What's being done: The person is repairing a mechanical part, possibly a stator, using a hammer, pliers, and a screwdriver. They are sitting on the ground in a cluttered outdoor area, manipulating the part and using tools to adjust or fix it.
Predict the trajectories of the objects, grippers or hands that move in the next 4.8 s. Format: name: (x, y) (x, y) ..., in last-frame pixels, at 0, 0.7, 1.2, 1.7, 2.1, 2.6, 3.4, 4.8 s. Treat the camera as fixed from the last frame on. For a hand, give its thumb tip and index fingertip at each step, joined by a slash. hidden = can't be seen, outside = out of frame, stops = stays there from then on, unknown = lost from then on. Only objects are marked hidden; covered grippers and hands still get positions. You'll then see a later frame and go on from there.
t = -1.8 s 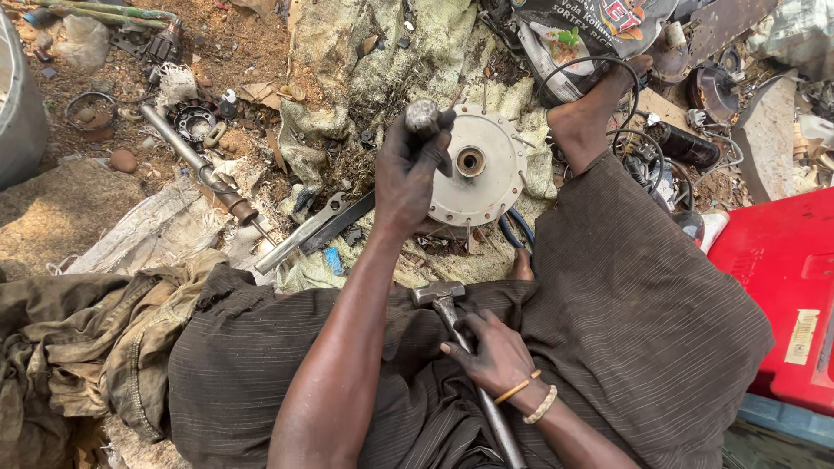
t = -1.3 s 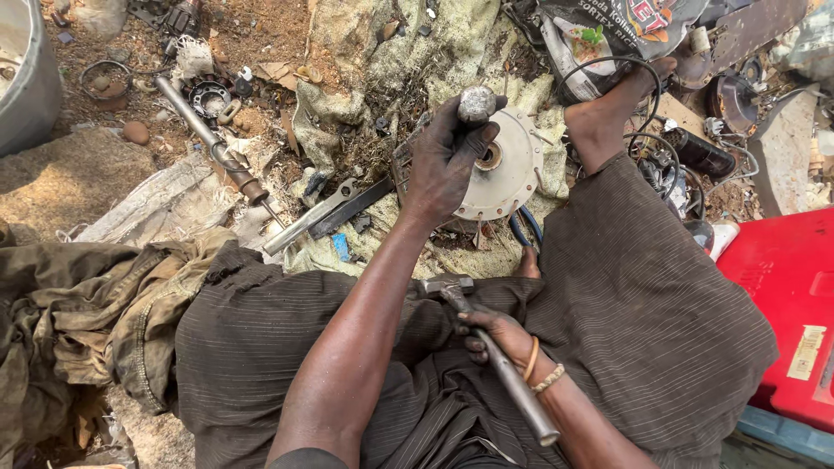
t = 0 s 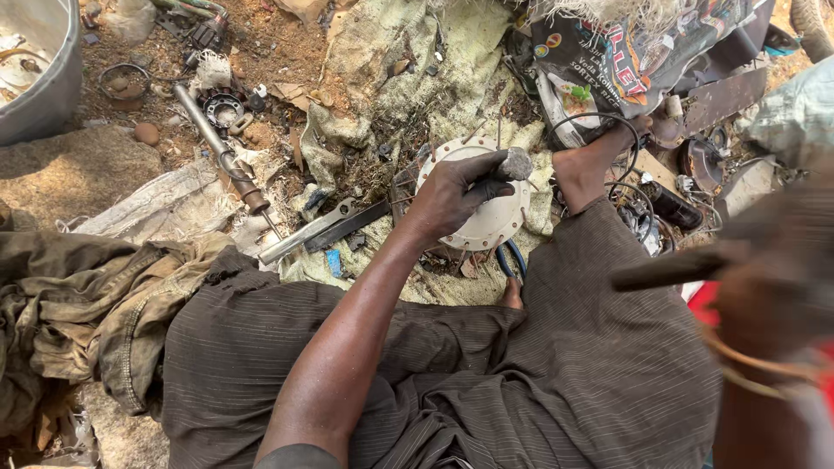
steel hammer: (743, 254) (615, 225) (595, 229) (715, 240) (770, 238) (791, 208) (612, 220) (487, 365)
thick steel punch: (506, 171) (489, 168) (489, 171) (481, 162) (497, 165) (506, 175) (506, 176) (299, 181)
left hand: (504, 189)/(509, 155) (497, 192)/(501, 162) (494, 194)/(496, 164) (489, 173)/(494, 156) (505, 182)/(509, 166) (509, 190)/(512, 161) (509, 193)/(513, 158) (300, 184)/(293, 181)
right hand: (670, 216)/(724, 173) (581, 218)/(594, 194) (553, 232)/(572, 215) (680, 245)/(674, 244) (638, 199)/(646, 190) (642, 176)/(662, 163) (581, 218)/(605, 207) (472, 362)/(482, 330)

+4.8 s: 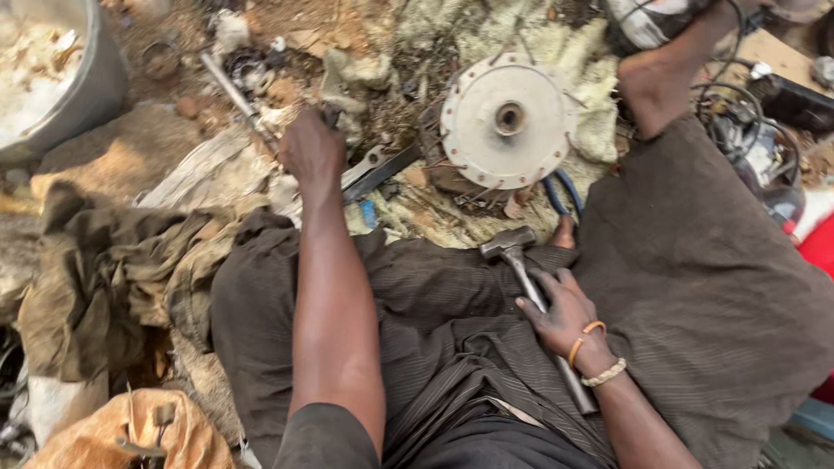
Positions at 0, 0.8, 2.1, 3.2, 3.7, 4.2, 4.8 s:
thick steel punch: (328, 130) hidden hidden (339, 154) stops
screwdriver with blue and black handle: hidden hidden hidden hidden (574, 133) (590, 154) (586, 159)
left hand: (333, 133)/(327, 130) (337, 138)/(326, 127) (326, 143)/(314, 126) (487, 128)/(454, 86) (530, 153)/(521, 104) (536, 191)/(499, 87) (526, 197)/(489, 87)
right hand: (521, 303)/(533, 270) outside (587, 341)/(603, 329) outside (595, 157)/(594, 126) (595, 171)/(612, 170) (598, 187)/(598, 150)

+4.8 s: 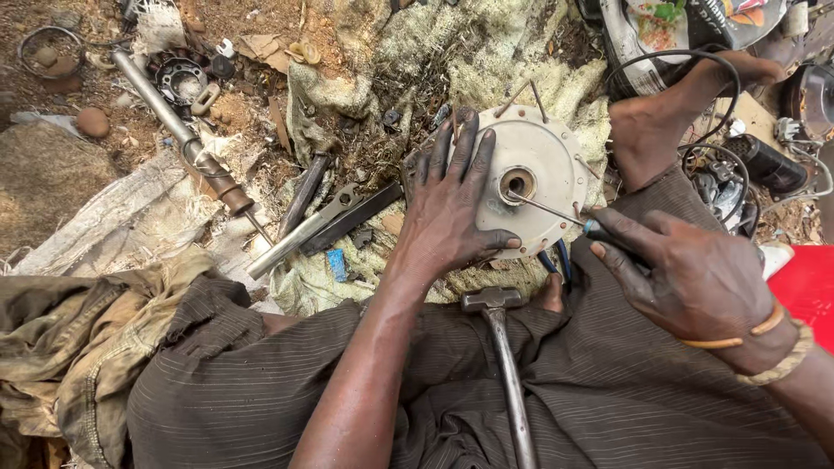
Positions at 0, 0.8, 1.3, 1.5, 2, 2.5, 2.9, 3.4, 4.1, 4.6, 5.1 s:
screwdriver with blue and black handle: (589, 227) (570, 215) (560, 229) (582, 189) (549, 184) (583, 198) (606, 207) (581, 177) (630, 221) (617, 191) (558, 194)
left hand: (518, 256)/(486, 132) (518, 261)/(498, 142) (515, 249)/(494, 134) (522, 231)/(516, 143) (529, 212)/(551, 192) (552, 214)/(566, 207) (504, 175)/(517, 158) (525, 214)/(539, 158) (519, 205)/(532, 163) (517, 214)/(523, 165) (546, 211)/(553, 165)
right hand: (601, 261)/(602, 217) (605, 241)/(587, 203) (570, 246)/(566, 213) (623, 203)/(611, 190) (590, 186)/(613, 171) (600, 192)/(603, 144) (655, 258)/(644, 223) (610, 180)/(622, 164) (679, 286)/(633, 224) (638, 230)/(625, 188) (568, 232)/(554, 182)

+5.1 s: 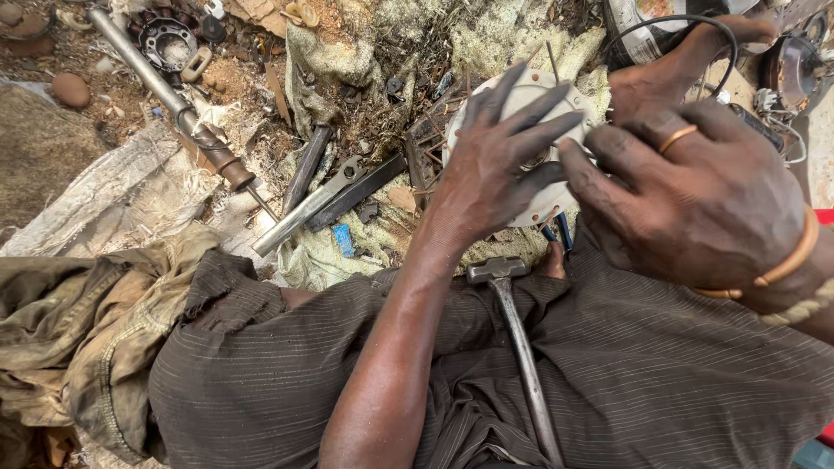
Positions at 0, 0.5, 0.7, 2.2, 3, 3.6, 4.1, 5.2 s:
steel hammer: (521, 349) (521, 349) (517, 347) (623, 353) (790, 239) outside outside (764, 240)
screwdriver with blue and black handle: (580, 154) (573, 118) (525, 87) (544, 99) (544, 95) (557, 118) (560, 128) (552, 121)
left hand: (555, 177)/(564, 130) (594, 154)/(615, 104) (563, 136)/(549, 71) (568, 141)/(602, 73) (553, 129)/(590, 81) (561, 149)/(595, 120) (568, 158)/(596, 121) (559, 150)/(579, 118)
right hand: (589, 191)/(576, 142) (567, 287)/(594, 258) (496, 336)/(515, 298) (609, 350)/(608, 309) (754, 241)/(801, 180) outside/(831, 218) (782, 268)/(816, 215) (747, 249)/(780, 194)

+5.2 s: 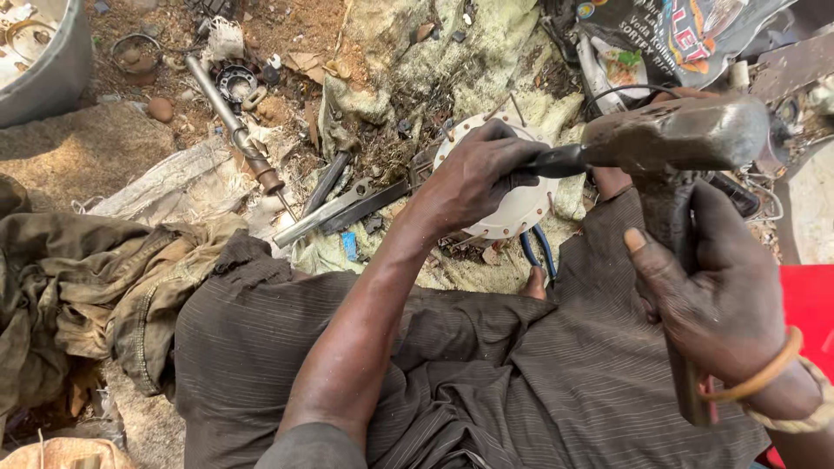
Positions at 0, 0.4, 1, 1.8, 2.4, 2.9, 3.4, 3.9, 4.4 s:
steel hammer: (675, 241) (648, 243) (712, 236) (676, 250) (566, 310) (547, 299) stops
screwdriver with blue and black handle: (537, 165) (543, 185) (526, 155) (546, 186) (556, 212) (485, 270) (433, 284) stops
left hand: (529, 179)/(545, 154) (532, 186)/(552, 167) (514, 174)/(537, 145) (531, 191)/(551, 167) (550, 221)/(619, 172) (506, 245)/(522, 234) (470, 204)/(466, 183) (473, 240)/(469, 219) (503, 248)/(490, 225)
right hand: (665, 250)/(688, 207) (634, 250)/(657, 215) (675, 248)/(690, 234) (634, 255)/(656, 212) (557, 261)/(551, 263) (511, 281)/(524, 258) (455, 299)/(460, 274) (517, 240)/(519, 227) (523, 234)/(522, 220)

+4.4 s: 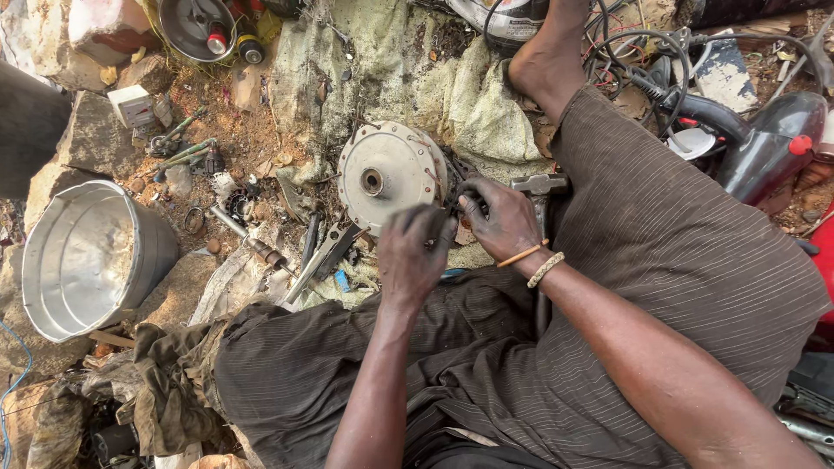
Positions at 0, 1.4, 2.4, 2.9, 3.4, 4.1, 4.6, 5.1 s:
round silver wheel hub: (391, 180) (361, 153) (408, 192) (388, 195) (402, 192) (399, 148) (398, 161) (402, 169)
left hand: (449, 224)/(430, 209) (291, 196)/(321, 177) (388, 191)/(347, 173) (363, 195)/(327, 171) (374, 197)/(369, 194) (396, 203)/(368, 172) (431, 218)/(405, 185) (419, 222)/(405, 200)
right hand: (459, 202)/(465, 187) (434, 193)/(418, 127) (457, 192)/(469, 153) (435, 199)/(438, 155) (444, 185)/(462, 158) (450, 185)/(470, 137) (467, 222)/(479, 184) (469, 206)/(471, 203)

